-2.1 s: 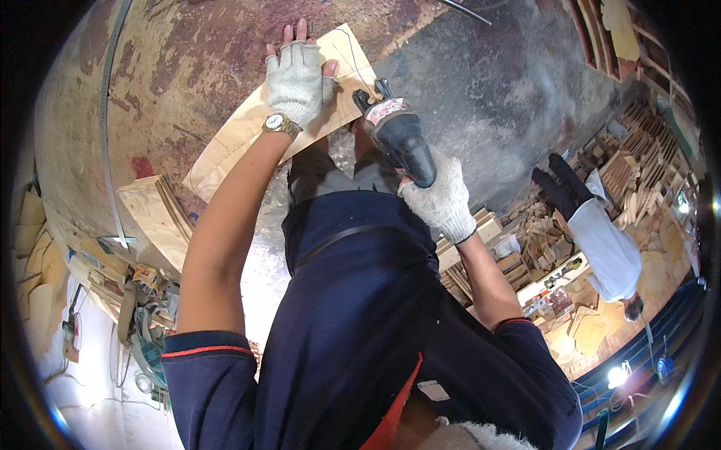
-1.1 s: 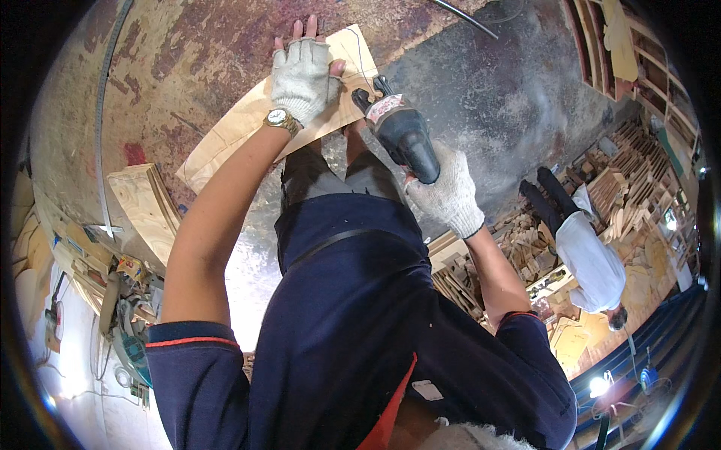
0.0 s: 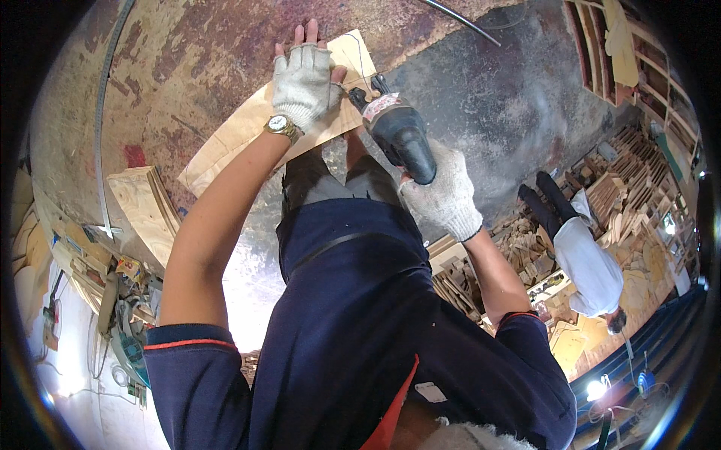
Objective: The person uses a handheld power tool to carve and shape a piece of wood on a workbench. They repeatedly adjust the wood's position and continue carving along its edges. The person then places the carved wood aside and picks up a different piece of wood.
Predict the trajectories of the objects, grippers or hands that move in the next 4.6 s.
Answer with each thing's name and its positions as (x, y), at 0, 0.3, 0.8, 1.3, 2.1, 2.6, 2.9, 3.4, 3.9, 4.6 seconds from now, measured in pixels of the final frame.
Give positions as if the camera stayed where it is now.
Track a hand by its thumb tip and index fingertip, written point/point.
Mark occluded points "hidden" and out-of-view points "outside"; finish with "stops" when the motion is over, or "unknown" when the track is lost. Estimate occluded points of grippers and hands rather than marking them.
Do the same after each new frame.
dark blue cordless jigsaw: (394, 128) (393, 125) (388, 116) (380, 170) (380, 175) (377, 174) (377, 174) (376, 171) (378, 168) (382, 165)
pale curved plywood piece: (279, 115) (279, 115) (274, 101) (282, 89) stops
right hand: (404, 178)/(409, 152) (399, 175)/(409, 149) (391, 161)/(397, 137) (364, 205)/(380, 186) (363, 207)/(380, 192) (361, 213)/(377, 195) (360, 213)/(376, 196) (356, 211)/(380, 190) (357, 208)/(381, 188) (362, 202)/(382, 184)

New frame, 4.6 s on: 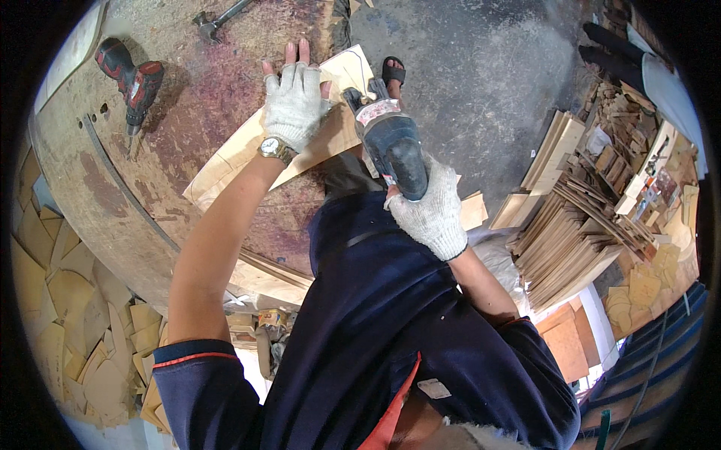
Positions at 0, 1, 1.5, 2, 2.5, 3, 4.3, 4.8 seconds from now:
dark blue cordless jigsaw: (391, 138) (388, 134) (385, 134) (383, 131) (384, 128) (383, 122) (386, 113) (387, 108)
right hand: (394, 185)/(404, 156) (385, 187)/(401, 155) (374, 188)/(391, 152) (373, 184)/(390, 149) (375, 182)/(393, 145) (380, 177)/(389, 152) (378, 170)/(392, 137) (381, 164)/(396, 134)

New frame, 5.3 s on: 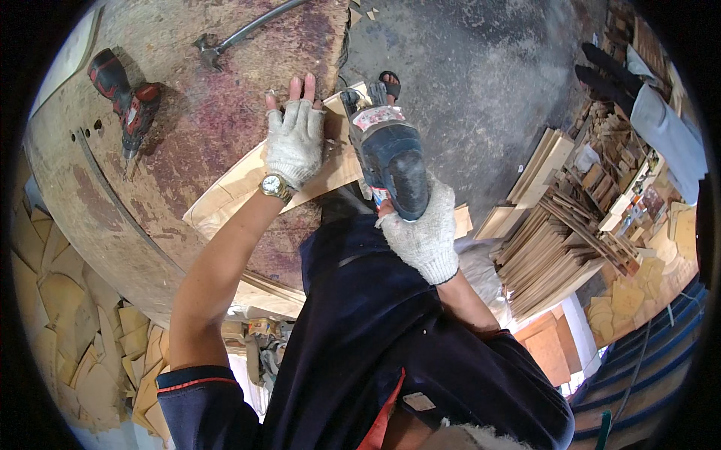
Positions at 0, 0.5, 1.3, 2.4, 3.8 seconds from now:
dark blue cordless jigsaw: (390, 150) (396, 142) (401, 128) (402, 112) (395, 91)
left hand: (316, 126)/(313, 100) (320, 125)/(317, 100) (321, 120)/(319, 103) (331, 121)/(322, 104) (322, 106)/(309, 91)
right hand: (385, 205)/(397, 180) (394, 197)/(409, 169) (419, 170)/(417, 151) (441, 156)/(427, 129) (451, 123)/(435, 97)

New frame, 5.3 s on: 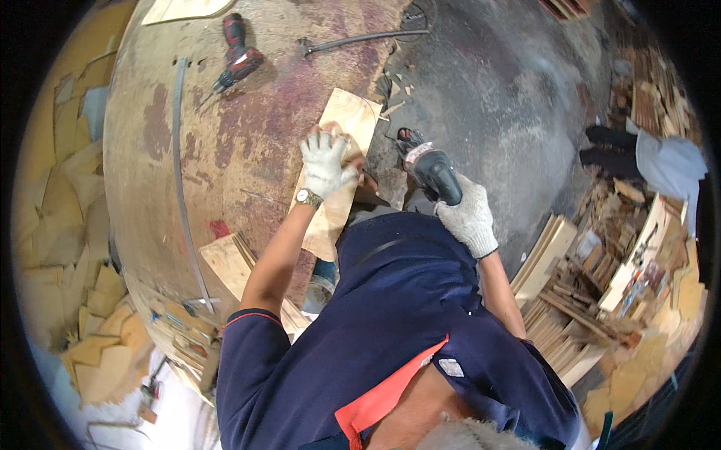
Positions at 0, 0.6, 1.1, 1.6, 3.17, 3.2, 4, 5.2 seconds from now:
dark blue cordless jigsaw: (429, 168) (387, 167) (383, 170) (384, 166) (390, 165) (390, 165) (391, 150) (394, 148)
left hand: (357, 166)/(344, 134) (351, 116)/(332, 94) (352, 118)/(328, 95) (352, 119)/(326, 92) (353, 123)/(330, 102) (353, 123)/(330, 102) (353, 121)/(329, 95) (353, 121)/(334, 111)
right hand: (441, 201)/(444, 183) (372, 195)/(381, 186) (366, 201)/(375, 191) (367, 197)/(377, 184) (380, 200)/(395, 184) (380, 201)/(395, 184) (386, 185)/(401, 164) (388, 190)/(413, 158)

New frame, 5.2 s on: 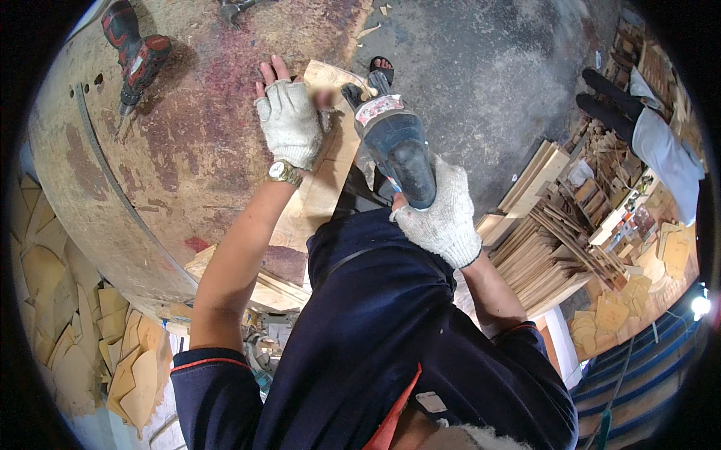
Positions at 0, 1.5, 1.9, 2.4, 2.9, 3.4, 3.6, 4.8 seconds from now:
dark blue cordless jigsaw: (393, 137) (403, 143) (404, 138) (404, 135) (402, 129) (402, 118) (397, 110) (484, 129)
pale curved plywood piece: (315, 153) (314, 162) (315, 161) (314, 160) (313, 158) (307, 173) (298, 180) (182, 237)
left hand: (326, 88)/(296, 77) (339, 95)/(315, 76) (340, 96)/(315, 74) (340, 97)/(317, 73) (341, 98)/(319, 75) (330, 98)/(320, 75) (324, 91)/(317, 68) (218, 241)/(182, 251)
right hand: (391, 202)/(421, 149) (412, 200)/(426, 162) (418, 198)/(428, 156) (417, 195)/(426, 160) (416, 194)/(427, 157) (425, 173)/(425, 143) (425, 157)/(422, 131) (500, 145)/(499, 144)

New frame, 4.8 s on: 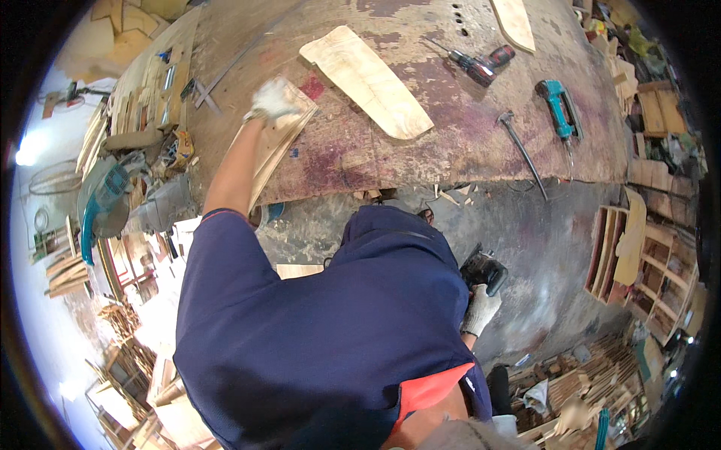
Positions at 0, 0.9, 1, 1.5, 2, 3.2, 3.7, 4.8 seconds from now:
dark blue cordless jigsaw: (483, 270) (474, 277) (474, 278) (471, 284) (467, 284) (446, 229) stops
knotted plywood board with marked outline: (274, 141) (400, 182) (415, 186) (435, 182) (434, 167) (449, 177) stops
left hand: (301, 111)/(285, 73) (417, 213)/(439, 166) (430, 217)/(452, 169) (420, 214)/(469, 199) (429, 198)/(465, 164) (442, 181)/(447, 146) stops
right hand: (482, 285)/(480, 285) (466, 293)/(470, 291) (467, 294)/(469, 292) (462, 297)/(467, 295) (458, 294)/(465, 292) (428, 234)/(437, 235) (431, 234)/(438, 237) (431, 240)/(437, 244)

